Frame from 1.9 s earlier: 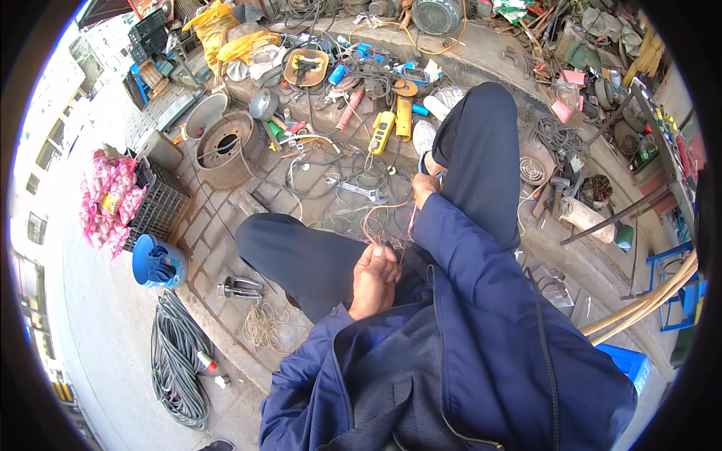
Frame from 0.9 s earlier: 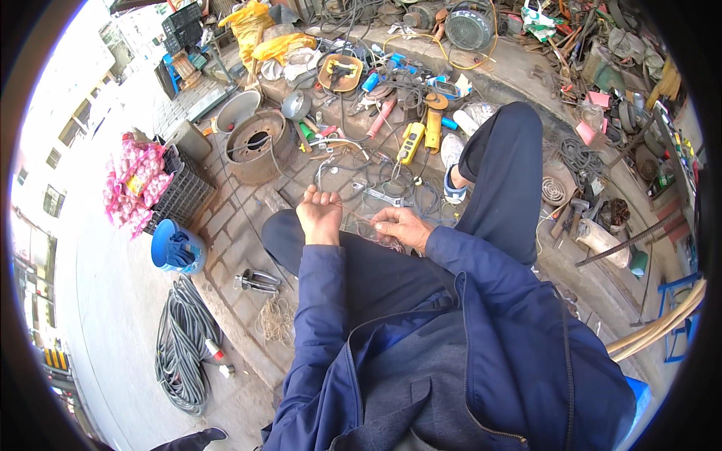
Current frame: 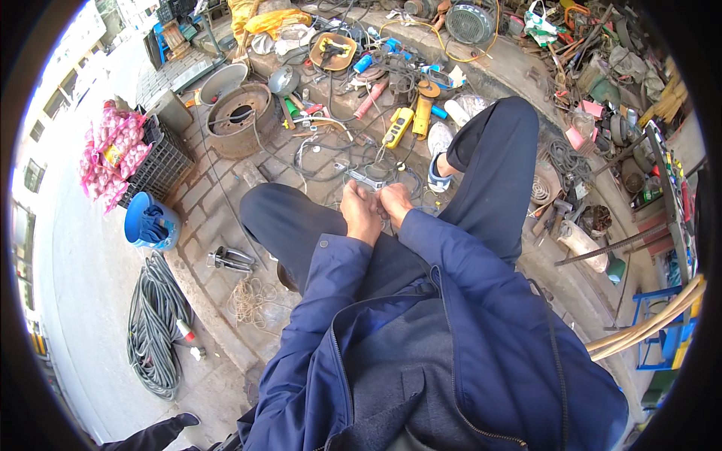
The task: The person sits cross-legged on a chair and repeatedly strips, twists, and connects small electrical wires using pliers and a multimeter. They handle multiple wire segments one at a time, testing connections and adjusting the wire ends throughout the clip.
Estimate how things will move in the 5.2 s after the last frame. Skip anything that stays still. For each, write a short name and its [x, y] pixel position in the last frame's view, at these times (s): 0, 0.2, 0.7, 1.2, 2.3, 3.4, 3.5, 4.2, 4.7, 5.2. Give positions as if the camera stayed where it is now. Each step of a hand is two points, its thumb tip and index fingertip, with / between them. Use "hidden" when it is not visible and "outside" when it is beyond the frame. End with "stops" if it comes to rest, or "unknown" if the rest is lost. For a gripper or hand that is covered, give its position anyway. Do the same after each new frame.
thin bare copper wire: [368, 195] [369, 199] hidden hidden [354, 167] [360, 163] [371, 161] hidden hidden [353, 226]
pink insulated wire: [384, 214] hidden hidden hidden [383, 203] [392, 195] [396, 189] hidden hidden [410, 219]
left hand: [352, 183]/[359, 188] [353, 187]/[359, 194] [387, 193]/[399, 199] [404, 216]/[408, 228] [309, 145]/[313, 143] [320, 149]/[332, 139] [335, 153]/[346, 147] [366, 168]/[374, 162] [389, 193]/[400, 197] [359, 229]/[367, 236]
right hand: [378, 197]/[375, 200] [380, 196]/[376, 199] [408, 187]/[398, 198] [430, 179]/[423, 189] [415, 159]/[399, 180] [395, 169]/[387, 175] [396, 168]/[389, 175] [394, 177]/[393, 184] [412, 184]/[417, 187] [420, 182]/[418, 188]

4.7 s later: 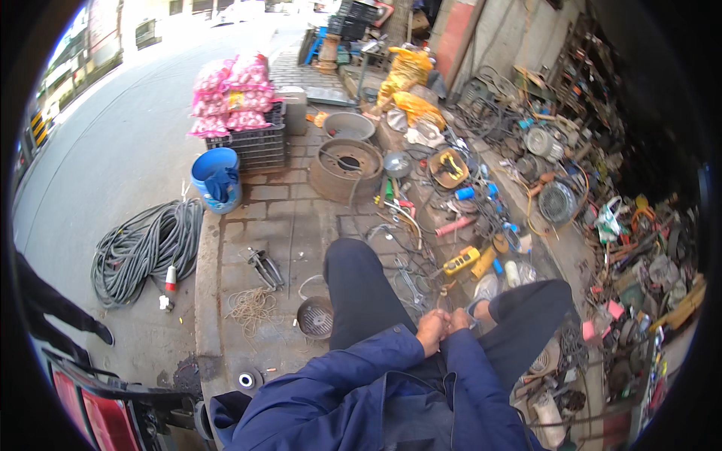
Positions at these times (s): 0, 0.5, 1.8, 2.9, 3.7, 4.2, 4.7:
thin bare copper wire: hidden [416, 315] [427, 297] [426, 297] [424, 298] hidden hidden
pink insulated wire: hidden [441, 334] [424, 317] [421, 313] [421, 319] hidden hidden
left hand: [441, 308]/[447, 315] [418, 320]/[422, 328] [417, 271]/[423, 286] [413, 270]/[413, 279] [422, 271]/[434, 280] [432, 287]/[432, 300] [467, 319]/[460, 334]
right hand: [449, 310]/[450, 314] [457, 311]/[452, 315] [431, 298]/[426, 301] [435, 295]/[421, 304] [424, 303]/[423, 309] [431, 305]/[429, 306] [475, 303]/[469, 305]

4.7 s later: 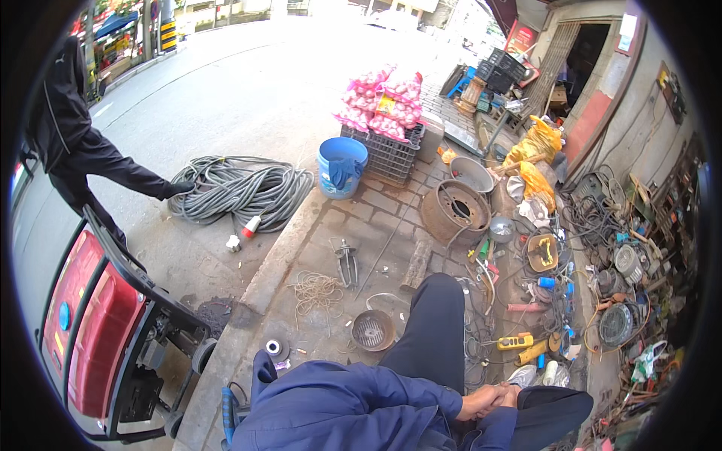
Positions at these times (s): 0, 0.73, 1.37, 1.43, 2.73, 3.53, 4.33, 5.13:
pink insulated wire: hidden [463, 370] [474, 366] [477, 366] hidden hidden [460, 371] hidden
left hand: [504, 390]/[492, 400] [477, 320]/[479, 327] [476, 320]/[482, 328] [477, 322]/[482, 329] [483, 321]/[489, 329] [472, 393]/[457, 401] [469, 314]/[467, 316] [475, 338]/[483, 343]
right hand: [509, 383]/[503, 382] [476, 362]/[474, 360] [491, 358]/[489, 358] [496, 358]/[491, 358] [504, 359]/[498, 361] [500, 386]/[495, 386] [505, 367]/[481, 363] [476, 366]/[470, 366]

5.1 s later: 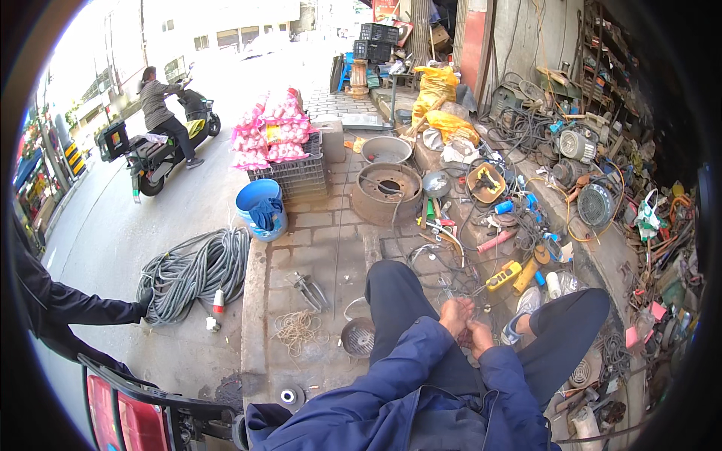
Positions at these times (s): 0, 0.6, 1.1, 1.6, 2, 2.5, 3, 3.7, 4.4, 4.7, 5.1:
thin bare copper wire: hidden hidden hidden [443, 302] [447, 304] [478, 249] [514, 235] hidden hidden hidden hidden
pink insulated wire: hidden hidden hidden [464, 338] [440, 333] stops
left hand: [455, 297]/[466, 297] [481, 308]/[486, 312] [471, 348]/[474, 352] [430, 265]/[435, 271] [440, 254]/[443, 266] [461, 241]/[456, 257] [487, 226]/[487, 234] [447, 251]/[443, 258] [455, 279]/[451, 279] [468, 275]/[466, 273] [473, 263]/[471, 261]
right hand: [469, 322]/[464, 325] [486, 318]/[483, 318] [505, 331]/[501, 331] [492, 319]/[488, 323] [454, 319]/[458, 310] [487, 258]/[486, 265] [547, 236]/[545, 247] [645, 208]/[641, 214] [564, 344]/[566, 351] [608, 275]/[605, 279] [508, 268]/[509, 274]

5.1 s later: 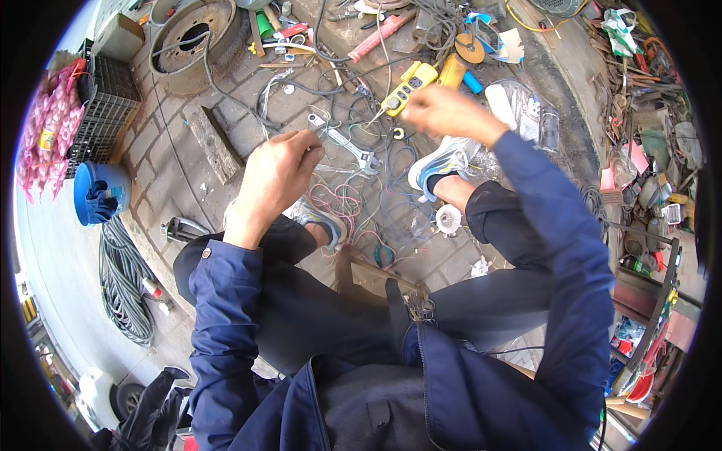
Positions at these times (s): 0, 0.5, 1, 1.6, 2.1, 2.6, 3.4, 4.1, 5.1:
blue insulated wire: [402, 169] [402, 169] [399, 163] [397, 160] [381, 179] [363, 152] [326, 93] [294, 128] [268, 187]
left hand: [319, 154]/[315, 148] [316, 151]/[312, 146] [322, 157]/[320, 150] [322, 157]/[320, 151] [328, 160]/[330, 147] [318, 133]/[328, 155] [291, 107]/[315, 112] [238, 87]/[258, 79] [84, 128]/[89, 128]
right hand: [408, 112]/[412, 116] [395, 207]/[396, 206] [389, 207]/[391, 207] [390, 203]/[393, 206] [390, 172]/[392, 182] [392, 143]/[392, 155] [373, 120]/[354, 112] [315, 160]/[318, 159] [416, 212]/[415, 221]

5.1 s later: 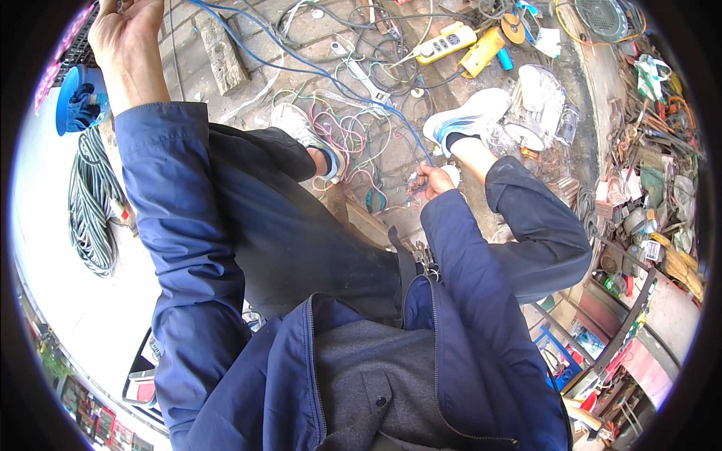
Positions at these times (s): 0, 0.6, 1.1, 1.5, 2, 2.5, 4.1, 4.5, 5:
blue insulated wire: [310, 70] [280, 52] [314, 71] [307, 73] [362, 84] [407, 93] [369, 48] [376, 29] outside
right hand: [421, 164]/[418, 172] [408, 177]/[412, 177] [410, 181]/[406, 184] [409, 184]/[407, 184] [388, 125]/[386, 126] [424, 108]/[414, 107] [403, 167]/[401, 171] [371, 200]/[370, 201] [369, 201]/[372, 204]

